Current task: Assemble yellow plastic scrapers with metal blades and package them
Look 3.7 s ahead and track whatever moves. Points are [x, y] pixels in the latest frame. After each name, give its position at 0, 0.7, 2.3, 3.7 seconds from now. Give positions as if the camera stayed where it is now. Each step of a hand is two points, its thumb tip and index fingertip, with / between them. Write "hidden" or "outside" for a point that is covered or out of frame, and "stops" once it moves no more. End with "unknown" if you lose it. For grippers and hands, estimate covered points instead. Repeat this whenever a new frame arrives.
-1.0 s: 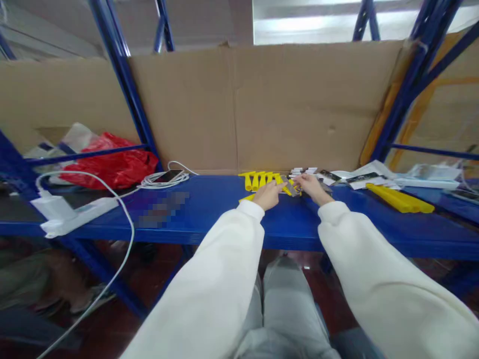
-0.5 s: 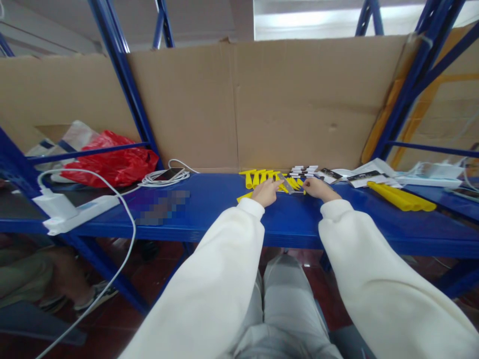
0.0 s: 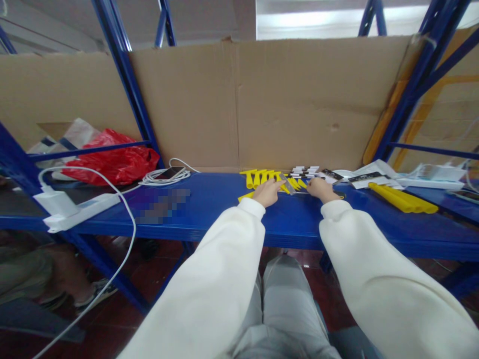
yellow plastic blade clamp plate: hidden hidden [298, 172] [288, 186]
right hand: [309, 187]/[307, 187] [306, 186]/[306, 182] [293, 172]/[300, 175] [281, 178]/[291, 182]

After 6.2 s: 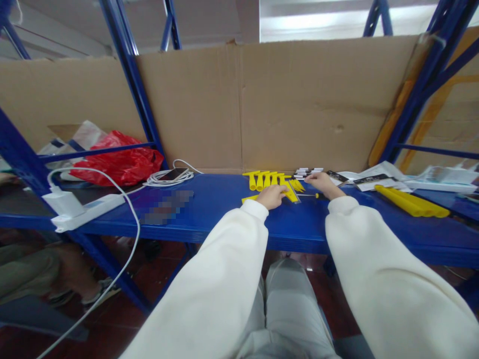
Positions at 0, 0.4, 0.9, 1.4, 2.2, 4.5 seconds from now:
yellow plastic scraper handle: [274, 192] [275, 194] [275, 193] [276, 192] [273, 192] [269, 203]
yellow plastic blade clamp plate: [290, 191] [292, 193] [292, 193] [293, 190] [291, 188] [276, 182]
left hand: [283, 195]/[288, 193] [285, 195]/[290, 192] [285, 195]/[290, 193] [283, 192]/[289, 190] [280, 192]/[285, 180] [284, 187]/[283, 184]
right hand: [302, 179]/[301, 181] [288, 184]/[290, 186] [289, 185]/[289, 186] unknown

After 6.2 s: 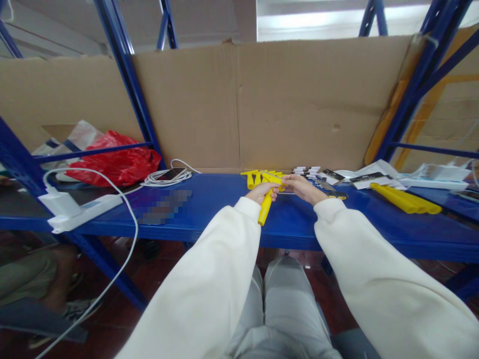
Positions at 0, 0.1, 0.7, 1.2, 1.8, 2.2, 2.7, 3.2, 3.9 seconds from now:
black and yellow screwdriver: [315, 194] [315, 194] [315, 194] [314, 195] [340, 161] [354, 146] [337, 150] [335, 151] [332, 153]
right hand: [276, 183]/[280, 180] [277, 183]/[280, 180] [296, 181]/[300, 177] [337, 202]/[338, 197] [370, 134]/[379, 140] [405, 117]/[402, 118] [386, 129]/[387, 132] [385, 130]/[385, 133] [380, 132]/[381, 135]

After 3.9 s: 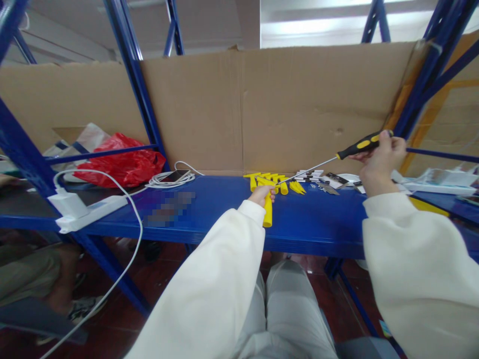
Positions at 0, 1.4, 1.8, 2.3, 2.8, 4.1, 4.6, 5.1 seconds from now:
yellow plastic scraper handle: [269, 204] [268, 205] [266, 202] [260, 198] stops
black and yellow screwdriver: [337, 157] [328, 148] [321, 149] [316, 174] stops
yellow plastic blade clamp plate: [268, 182] [266, 183] [261, 180] [257, 177] stops
left hand: [278, 187]/[274, 184] [279, 186]/[272, 185] [271, 187]/[270, 183] [265, 186]/[268, 181] [263, 190]/[267, 188] stops
right hand: [385, 136]/[386, 139] [364, 117]/[371, 112] [361, 126]/[358, 124] [353, 160]/[356, 165] [350, 159]/[353, 169] stops

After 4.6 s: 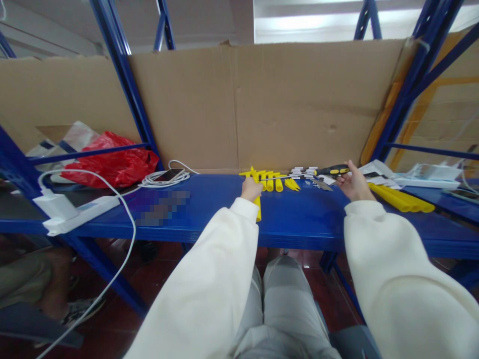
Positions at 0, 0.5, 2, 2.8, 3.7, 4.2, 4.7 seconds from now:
right hand: [344, 155]/[346, 167] [344, 156]/[347, 166] [345, 157]/[346, 166] [342, 158]/[347, 168] [346, 152]/[345, 167] [349, 150]/[344, 165] [353, 150]/[343, 164]

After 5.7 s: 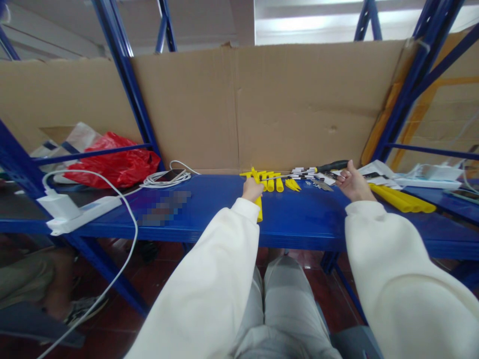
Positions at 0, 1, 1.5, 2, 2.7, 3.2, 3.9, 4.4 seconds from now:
yellow plastic scraper handle: [257, 195] [258, 195] [259, 194] [260, 196] [265, 192] stops
yellow plastic blade clamp plate: [255, 175] [255, 175] [256, 173] [259, 176] [270, 177] stops
left hand: [260, 188]/[263, 187] [260, 187]/[262, 186] [263, 184]/[257, 173] [264, 190]/[268, 176] [269, 191]/[278, 179] [270, 192]/[280, 180] stops

